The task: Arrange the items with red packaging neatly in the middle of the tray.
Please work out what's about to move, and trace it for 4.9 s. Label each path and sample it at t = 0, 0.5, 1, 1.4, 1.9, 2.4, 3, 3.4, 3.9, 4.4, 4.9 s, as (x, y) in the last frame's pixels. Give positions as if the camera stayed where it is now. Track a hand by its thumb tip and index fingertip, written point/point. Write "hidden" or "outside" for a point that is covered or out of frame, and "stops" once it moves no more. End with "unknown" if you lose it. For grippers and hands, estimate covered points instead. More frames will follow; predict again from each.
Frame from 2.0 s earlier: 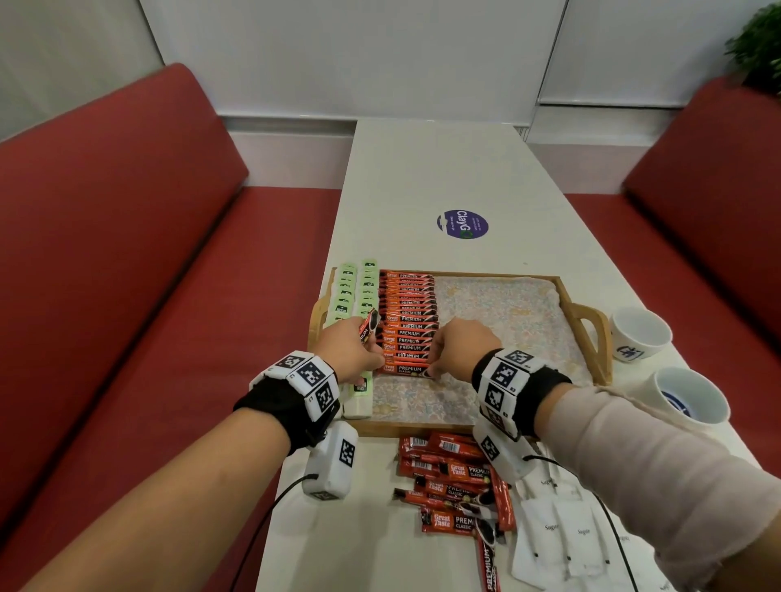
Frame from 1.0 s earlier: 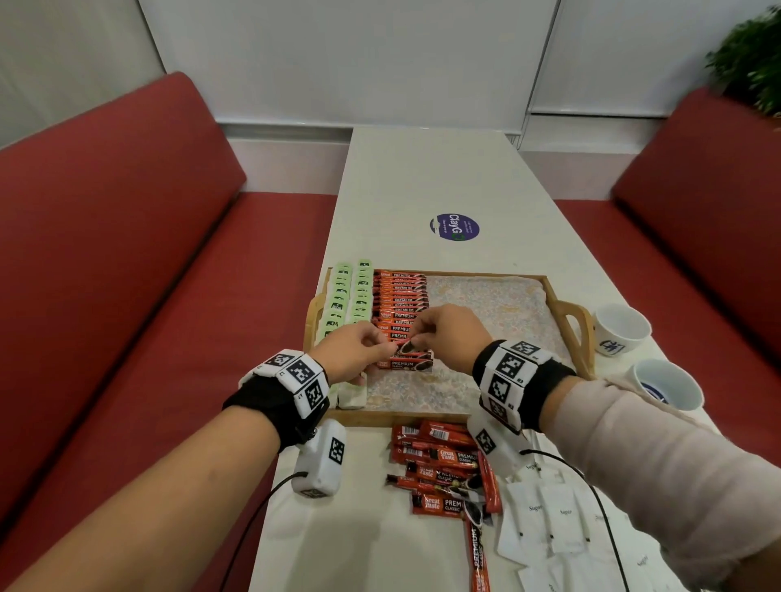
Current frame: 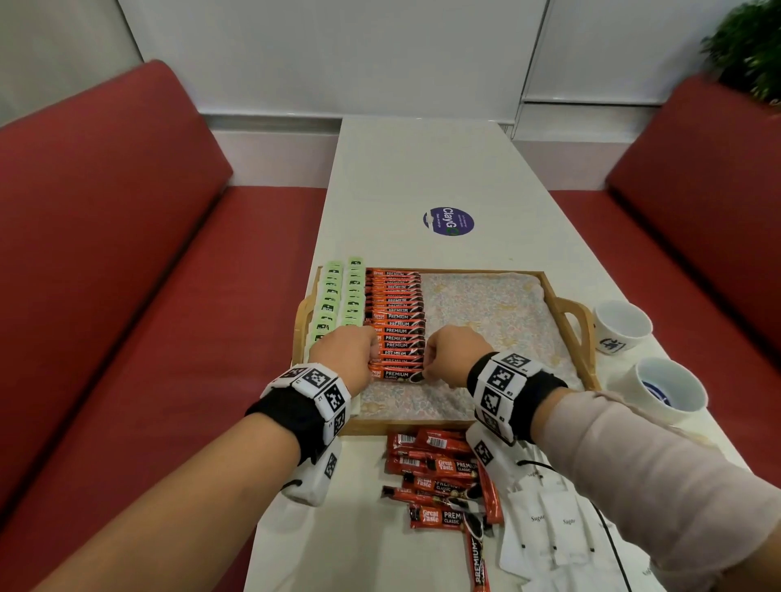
red coffee sachet: hidden hidden hidden hidden hidden (418, 495) (422, 464) (405, 430) (406, 398) (401, 364) (410, 385)
red coffee sachet: hidden hidden hidden hidden hidden (410, 463) (406, 422) (384, 386) (361, 347) (339, 324) (364, 319)
red coffee sachet: hidden hidden hidden hidden hidden (410, 471) (401, 421) (376, 387) (348, 353) (333, 320) (360, 316)
left hand: (364, 370)/(376, 358) (373, 368)/(375, 360) (389, 385)/(378, 372) (408, 448)/(403, 422) (396, 479)/(398, 434) (384, 461)/(394, 440) (379, 406)/(345, 383) (414, 377)/(415, 367) (376, 349)/(388, 348) (373, 333)/(365, 331) (390, 338)/(376, 328)
right hand: (430, 365)/(430, 369) (426, 364)/(427, 365) (432, 377)/(441, 374) (451, 456)/(451, 424) (441, 479)/(442, 452) (427, 479)/(422, 449) (418, 445)/(420, 439) (391, 421)/(391, 421) (405, 365)/(412, 351) (419, 363)/(403, 359) (396, 362)/(401, 336)

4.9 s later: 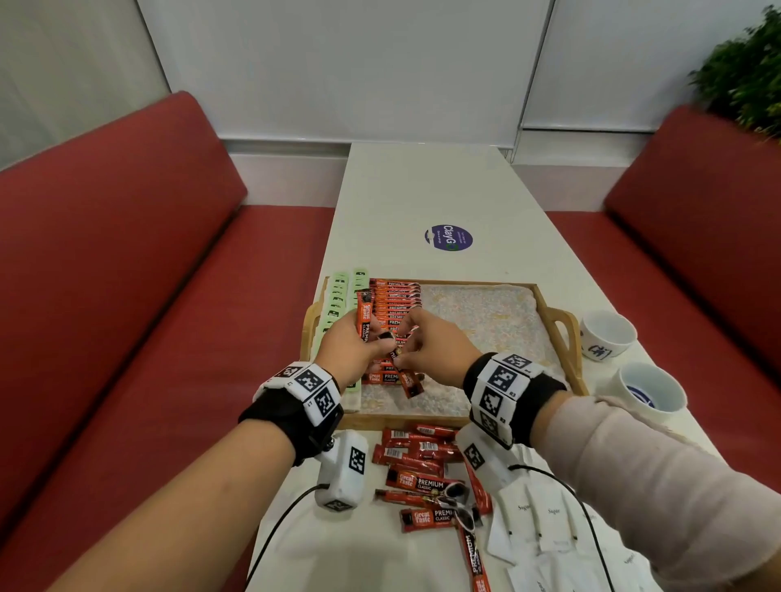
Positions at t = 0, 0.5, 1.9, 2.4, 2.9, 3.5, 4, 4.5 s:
red coffee sachet: (404, 371) (396, 330) (386, 383) (388, 391) (388, 391) (388, 391) hidden hidden
red coffee sachet: (366, 320) (364, 330) (357, 339) (373, 344) (397, 387) (385, 365) (387, 393) (385, 391)
red coffee sachet: (362, 317) (358, 327) (345, 334) (363, 341) (359, 329) (337, 330) stops
left hand: (389, 338)/(376, 328) (377, 354)/(370, 342) (378, 356)/(366, 356) (402, 376)/(391, 356) (387, 349)/(377, 334) (370, 348)/(362, 337) (359, 344)/(353, 347) (341, 335)/(348, 350)
right hand: (394, 360)/(399, 336) (403, 332)/(402, 319) (411, 377)/(421, 361) (378, 342)/(384, 348) (388, 356)/(392, 347) (401, 368)/(396, 362) (411, 386)/(402, 388) (405, 380)/(400, 382)

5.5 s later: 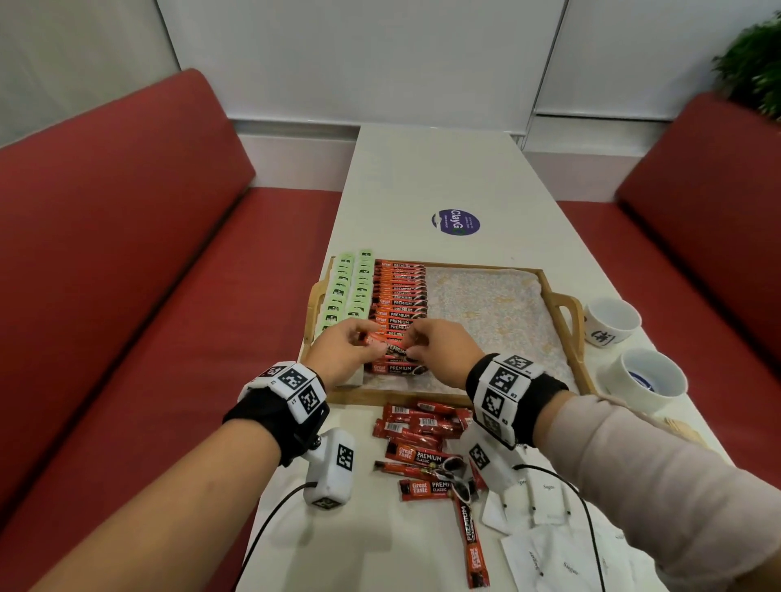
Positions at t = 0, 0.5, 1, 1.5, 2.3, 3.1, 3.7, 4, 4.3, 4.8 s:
red coffee sachet: (388, 343) (395, 373) (397, 375) stops
red coffee sachet: (409, 471) (409, 471) (409, 471) (409, 471) (429, 462) (366, 470) (354, 468) (363, 459) (346, 452) (341, 453)
red coffee sachet: (470, 535) (470, 535) (470, 535) (470, 535) (470, 535) (474, 543) (444, 478) (384, 503) (350, 502) (339, 481)
red coffee sachet: (428, 489) (428, 489) (428, 489) (428, 489) (428, 489) (428, 489) (428, 489) (428, 489) (428, 489) (401, 501)
left hand: (385, 344)/(382, 329) (373, 372)/(381, 360) (380, 377)/(383, 360) (424, 389)/(424, 375) (420, 461)/(421, 448) (381, 454)/(392, 466) (376, 473)/(378, 494) (392, 463)/(404, 487) (357, 455)/(365, 467) (360, 461)/(354, 477)
right hand: (409, 350)/(403, 347) (427, 372)/(416, 368) (419, 372)/(419, 364) (444, 375)/(451, 372) (466, 437)/(464, 427) (454, 501)/(460, 500) (442, 504)/(441, 505) (373, 514)/(395, 494) (425, 509)/(424, 462) (416, 511)/(423, 479)

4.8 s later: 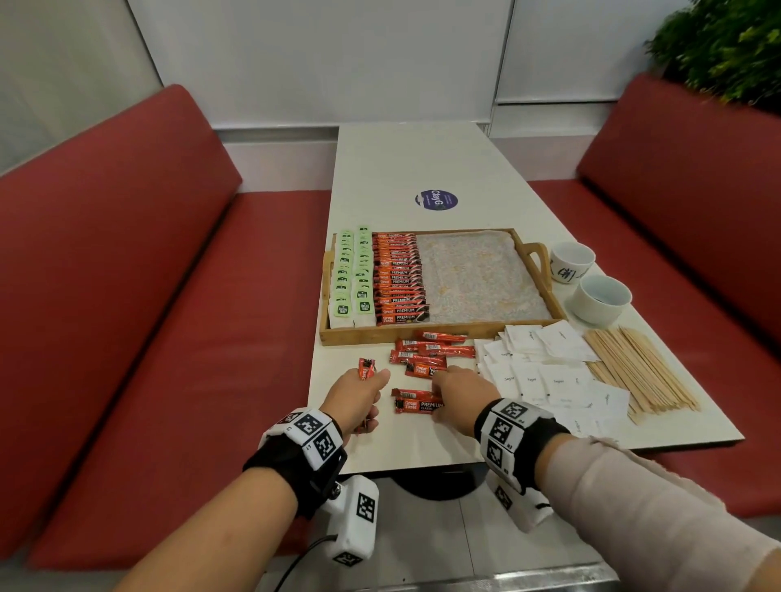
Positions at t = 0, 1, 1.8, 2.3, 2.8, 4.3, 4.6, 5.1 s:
red coffee sachet: (367, 372) (364, 330) (348, 293) (336, 283) (342, 283) (352, 239) stops
red coffee sachet: (367, 397) (377, 324) (357, 291) (347, 281) (353, 281) (357, 241) stops
red coffee sachet: (419, 406) (413, 319) (409, 311) (400, 321) (398, 321) (405, 321) stops
red coffee sachet: (415, 394) (418, 324) (411, 303) (401, 313) (399, 310) (396, 217) (393, 227) (392, 231)
left hand: (385, 369)/(381, 382) (391, 323)/(393, 327) (371, 278)/(372, 281) (360, 268)/(360, 277) (366, 269)/(366, 275) (371, 221)/(371, 232) stops
right hand: (432, 408)/(434, 388) (413, 334)/(414, 337) (431, 307)/(421, 304) (421, 320)/(417, 315) (415, 311)/(416, 312) (419, 229)/(415, 226) (414, 233)/(408, 234) (408, 236)/(407, 237)

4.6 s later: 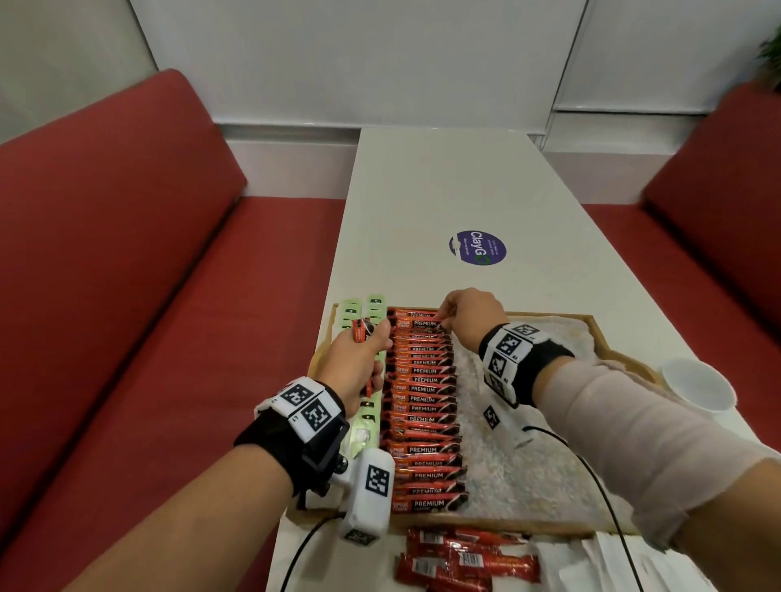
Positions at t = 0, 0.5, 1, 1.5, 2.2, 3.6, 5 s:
red coffee sachet: (360, 332) (362, 332) (356, 324) (370, 335) (355, 323) (370, 336) (415, 348)
red coffee sachet: (367, 334) (370, 338) (373, 361) (389, 358) (399, 328) (409, 336) (419, 336)
left hand: (384, 319)/(389, 332) (385, 316)/(391, 330) (366, 322)/(378, 328) (400, 328)/(407, 336) (391, 330)/(384, 320) (364, 315)/(380, 318) (373, 338)/(373, 322)
right hand: (448, 322)/(439, 322) (439, 322)/(437, 322) (405, 328)/(411, 327) (401, 344)/(380, 316) (429, 327)/(428, 323) (407, 322)/(417, 323) (443, 348)/(441, 342)

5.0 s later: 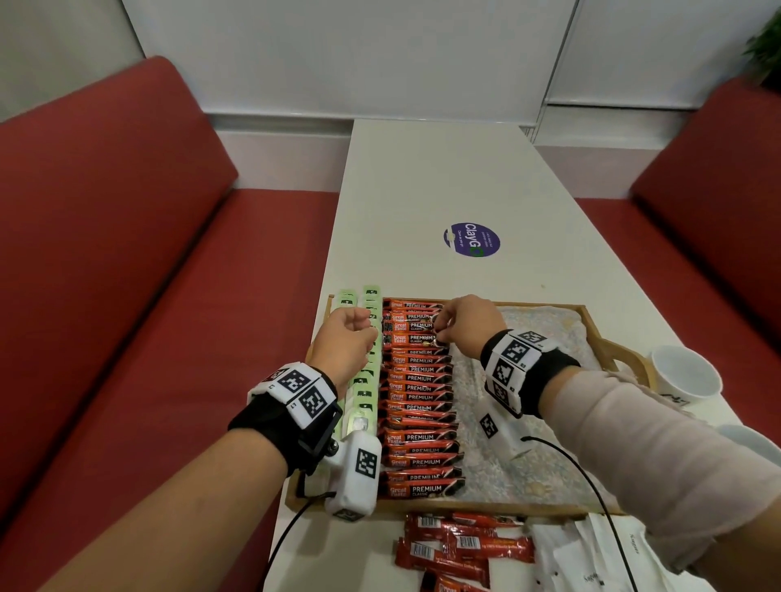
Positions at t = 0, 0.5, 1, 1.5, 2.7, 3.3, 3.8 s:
red coffee sachet: (441, 560) (441, 560) (441, 560) (445, 561) (447, 469) (467, 420) (431, 399)
small bunch of red coffee sachets: hidden outside outside (455, 589) (415, 485) (388, 454) (379, 386)
left hand: (370, 328)/(370, 312) (388, 361)/(390, 346) (436, 487)/(436, 485) (431, 591)/(413, 533) (439, 471)/(453, 456) (390, 412)/(410, 413) (407, 374)/(400, 369)
right hand: (439, 337)/(438, 332) (441, 360)/(448, 355) (463, 545)/(464, 519) outside/(472, 529) (423, 528)/(423, 483) (466, 451)/(474, 433) (432, 416)/(435, 406)

